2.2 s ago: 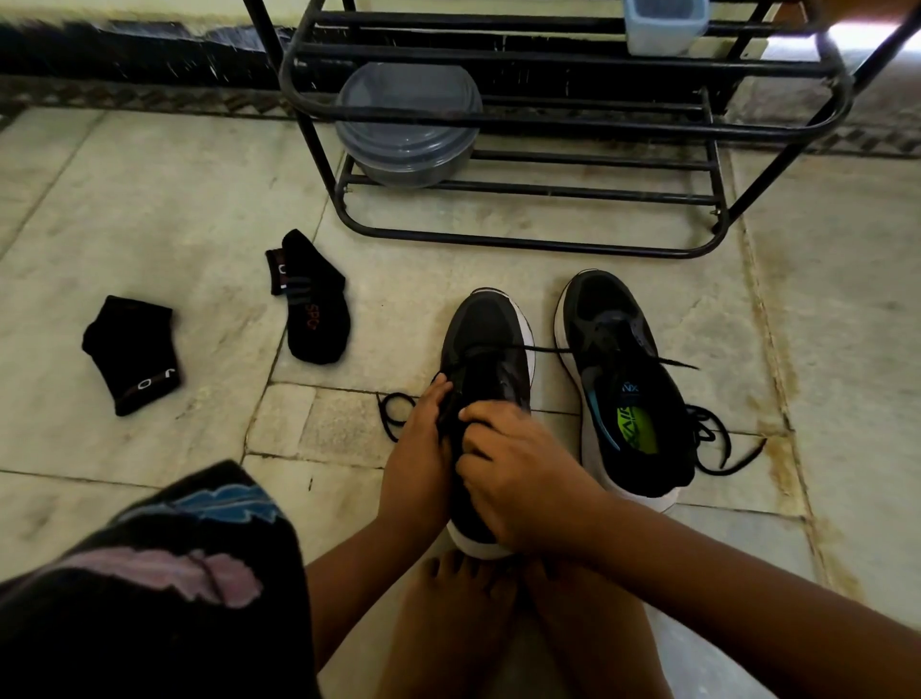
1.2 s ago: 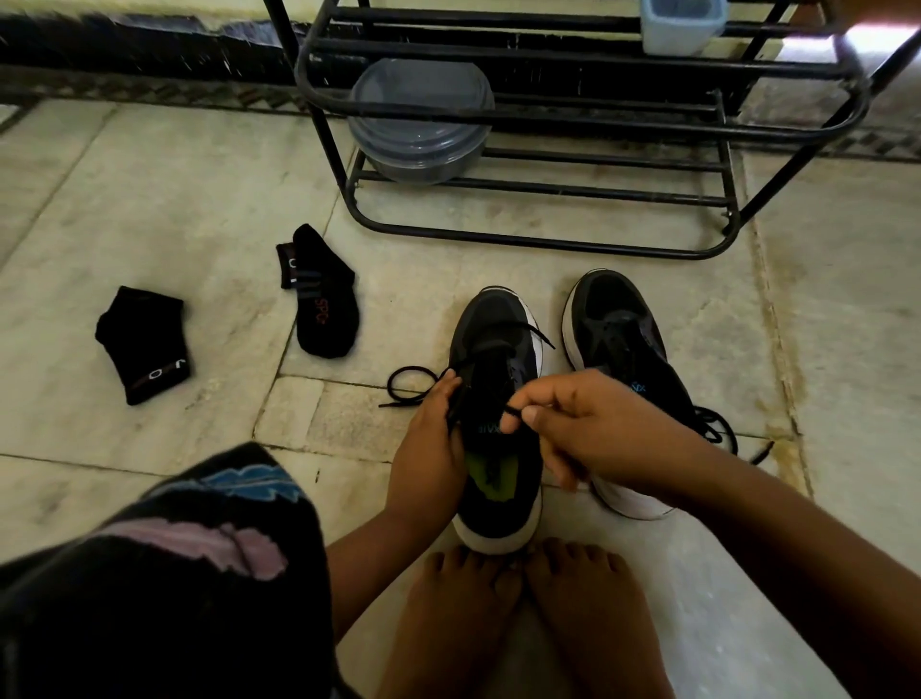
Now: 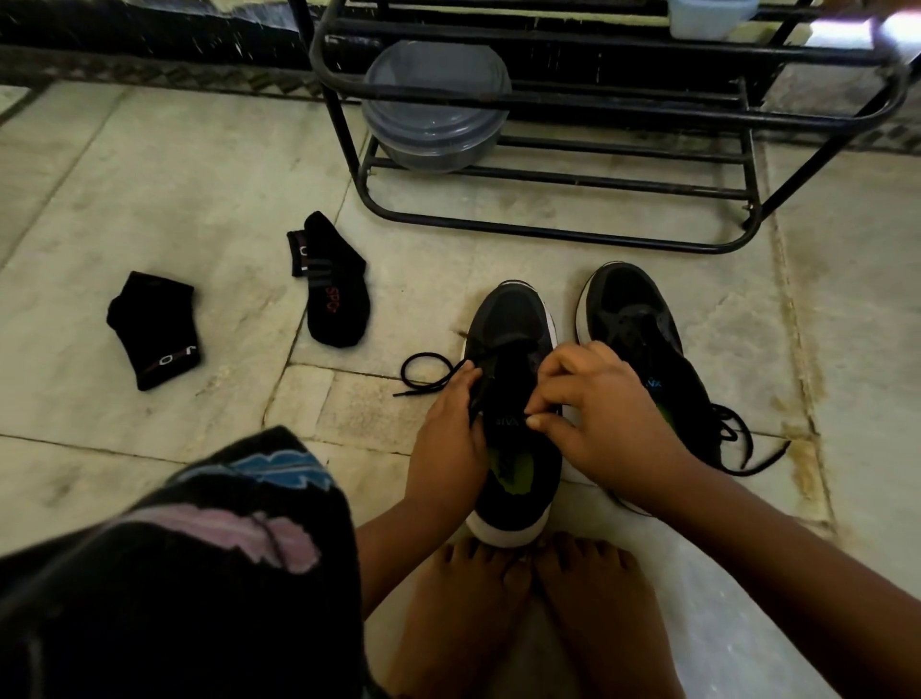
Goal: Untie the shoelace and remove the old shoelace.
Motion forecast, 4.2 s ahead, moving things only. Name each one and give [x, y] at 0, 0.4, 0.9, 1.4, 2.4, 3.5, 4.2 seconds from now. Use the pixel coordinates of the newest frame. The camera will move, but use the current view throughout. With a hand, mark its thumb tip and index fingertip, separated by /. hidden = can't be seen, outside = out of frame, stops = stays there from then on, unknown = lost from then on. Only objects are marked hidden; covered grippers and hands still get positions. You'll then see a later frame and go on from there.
old black shoelace: [501, 378] [529, 364] [536, 392] [558, 361] [555, 353] [558, 359] [587, 326]
right hand: [527, 420]/[527, 421] [552, 356]/[555, 373] [523, 447]/[549, 423] [577, 354]/[584, 368] [561, 355]/[574, 340] [558, 359]/[559, 360] [568, 322]/[569, 361]

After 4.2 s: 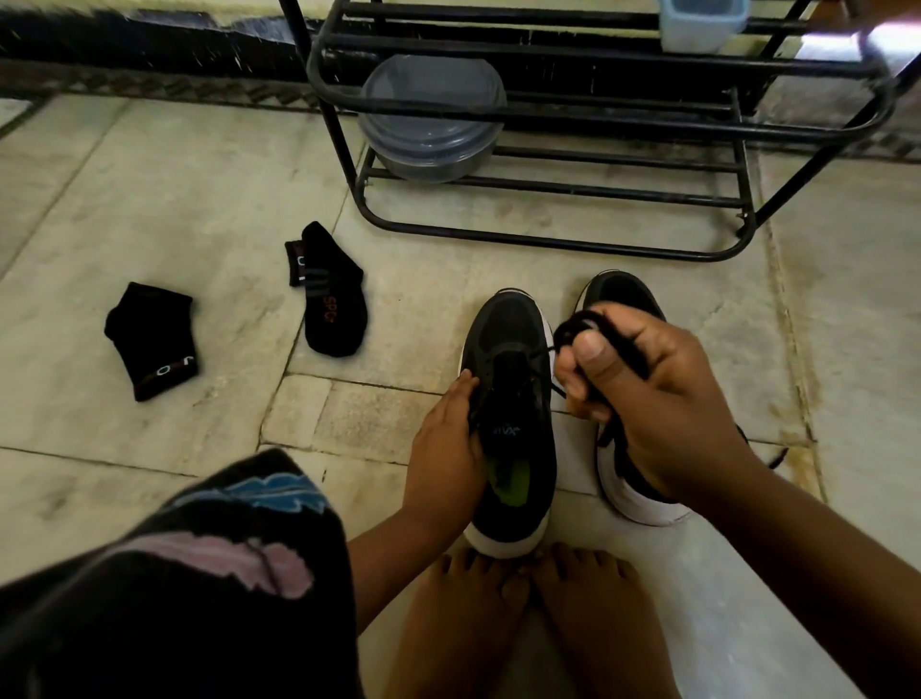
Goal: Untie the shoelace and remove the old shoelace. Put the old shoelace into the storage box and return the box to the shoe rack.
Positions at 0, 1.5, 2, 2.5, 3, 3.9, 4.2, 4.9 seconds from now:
black sneaker with white sole: [509, 421] [512, 419] [521, 408] [523, 399] [521, 400] [529, 394] [531, 387] [531, 387]
old black shoelace: [578, 340] [515, 398] [775, 395] [740, 424] [766, 439] [796, 444] stops
old black shoelace: [753, 448] [753, 448] [753, 448] [753, 448] [782, 452] [805, 452] stops
small white plastic box: [701, 27] [701, 27] [701, 27] [701, 27] [701, 27] [701, 27] [701, 27] outside
translucent blue box lid: [704, 9] [704, 9] [704, 9] [704, 9] [704, 9] [704, 9] [704, 9] outside
left hand: [475, 415]/[473, 370] [491, 412]/[482, 371] [495, 400]/[492, 354] [495, 394]/[496, 350] [495, 395]/[496, 348] [511, 379]/[511, 338] [550, 330]/[530, 294] [695, 8]/outside
right hand: [561, 334]/[563, 373] [503, 405]/[505, 411] [778, 403]/[783, 398] [739, 422]/[752, 384] [760, 462]/[779, 419] unknown

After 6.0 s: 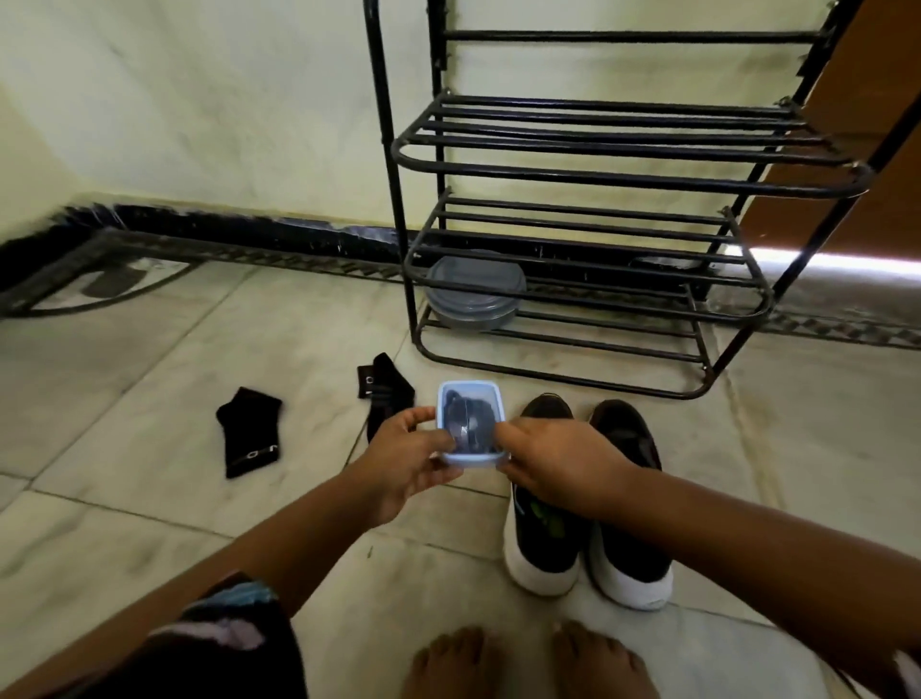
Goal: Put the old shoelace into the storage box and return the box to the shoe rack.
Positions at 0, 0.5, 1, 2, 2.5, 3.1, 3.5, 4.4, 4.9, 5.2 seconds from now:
small white plastic box: [471, 428] [454, 463] [438, 487] [444, 489] [425, 525] [450, 517] [439, 524] stops
translucent blue box lid: [471, 421] [455, 457] [440, 481] [448, 468] [477, 458] [486, 462] [483, 463] [478, 466] [441, 486] [445, 512]
new black shoelace: [469, 422] [451, 452] [436, 476] [448, 489] [425, 523] [452, 516] [455, 526] [387, 506] [377, 541] [355, 539]
new black shoelace: [469, 422] [451, 452] [436, 476] [448, 489] [425, 523] [452, 516] [455, 526] [387, 506] [377, 541] [355, 539]
left hand: [454, 442]/[449, 416] [443, 441]/[475, 447] [485, 650]/outside [494, 696]/[488, 695] outside [449, 490]/[432, 490] [451, 528]/[441, 496] [381, 504]/[377, 488] [365, 533]/[363, 502] [414, 529]/[409, 539]
right hand: [492, 457]/[488, 432] [476, 491]/[479, 480] [458, 510]/[449, 499] [436, 496]/[429, 464] [485, 437]/[489, 455] [495, 440]/[499, 458] [492, 441]/[496, 459] [488, 443]/[491, 459] [478, 515]/[455, 477] [498, 573]/[459, 531]

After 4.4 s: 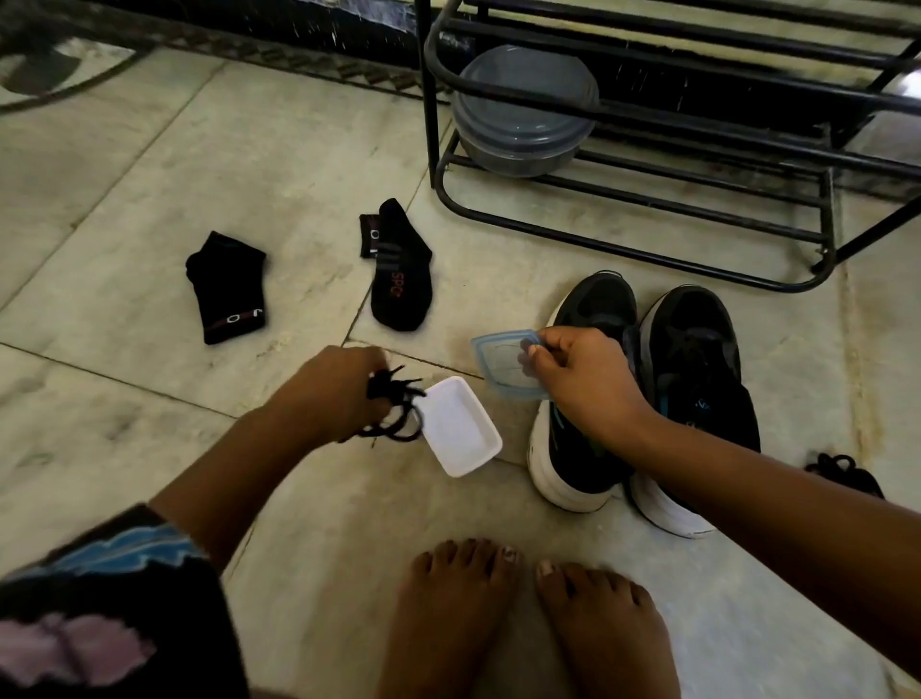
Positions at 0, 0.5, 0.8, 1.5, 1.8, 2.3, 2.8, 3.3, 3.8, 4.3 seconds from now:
small white plastic box: [458, 425] [458, 425] [458, 425] [458, 431] [459, 439] [466, 458] [466, 498] stops
translucent blue box lid: [512, 365] [463, 384] [464, 410] [461, 424] [460, 433] [467, 454] [467, 495] stops
new black shoelace: [393, 404] [381, 439] [353, 443] stops
new black shoelace: [393, 404] [381, 439] [353, 443] stops
left hand: [386, 398]/[382, 377] [368, 426]/[365, 389] [426, 430]/[419, 439] [445, 441]/[428, 429] [435, 434]/[418, 405] [469, 497]/[434, 397] [460, 534]/[443, 428] [457, 528]/[451, 421] [452, 528]/[452, 423] [451, 542]/[443, 431]
right hand: [530, 337]/[530, 356] [507, 424]/[481, 375] [522, 484]/[480, 434] [478, 426]/[477, 381] [475, 468]/[482, 386] [488, 497]/[482, 385] [485, 538]/[483, 411] [470, 542]/[486, 420] [475, 554]/[489, 428] [488, 561]/[488, 424]

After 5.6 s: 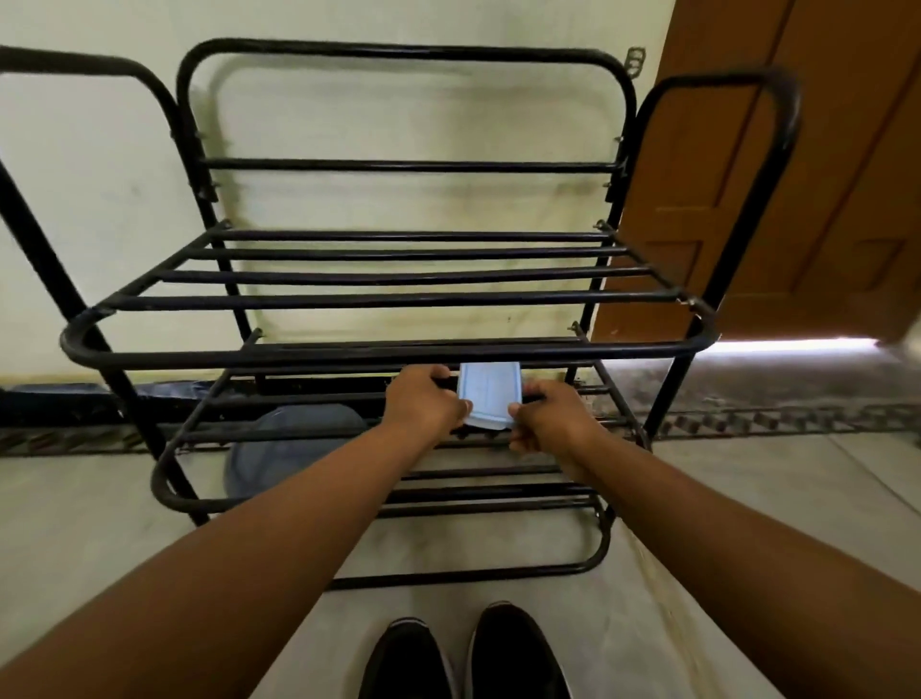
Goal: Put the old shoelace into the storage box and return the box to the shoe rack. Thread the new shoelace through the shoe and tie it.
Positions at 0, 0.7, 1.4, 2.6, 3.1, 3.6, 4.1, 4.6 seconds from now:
left hand: [475, 409]/[447, 380] [463, 402]/[463, 413] [406, 432]/[419, 438] outside unknown
right hand: [511, 408]/[510, 397] [511, 397]/[511, 405] [527, 410]/[535, 408] outside outside outside outside [603, 655]/[604, 667]

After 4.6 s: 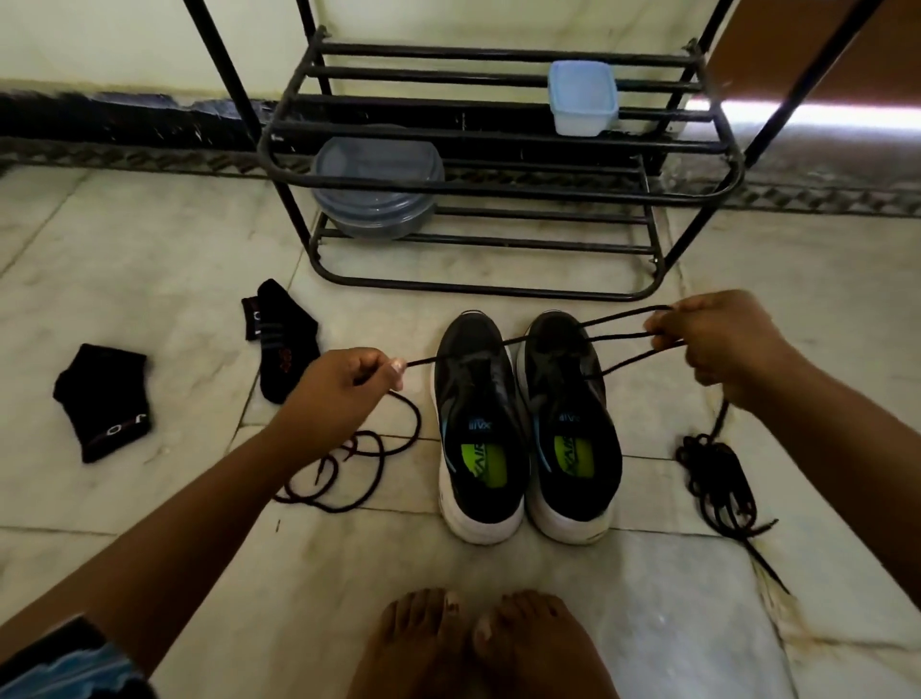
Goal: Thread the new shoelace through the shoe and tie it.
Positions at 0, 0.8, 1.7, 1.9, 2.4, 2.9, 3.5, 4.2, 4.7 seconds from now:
new black shoelace: [540, 337] [499, 343] [530, 406] [514, 402] [506, 432] [509, 423] [490, 425] [472, 408] [489, 410]
left hand: [401, 354]/[401, 388] [404, 378]/[428, 387] [503, 438]/[527, 446] [493, 435]/[501, 432] [493, 427]/[502, 431] [494, 447]/[500, 428] [474, 410]/[490, 411] [408, 405]/[424, 401] [447, 373]/[458, 390]
right hand: [647, 317]/[644, 328] [580, 332]/[576, 317] [540, 352]/[533, 356] [521, 395]/[513, 367] [502, 427]/[506, 463] [512, 409]/[513, 432] [499, 417]/[494, 437] [531, 414]/[530, 431] [515, 406]/[514, 432]

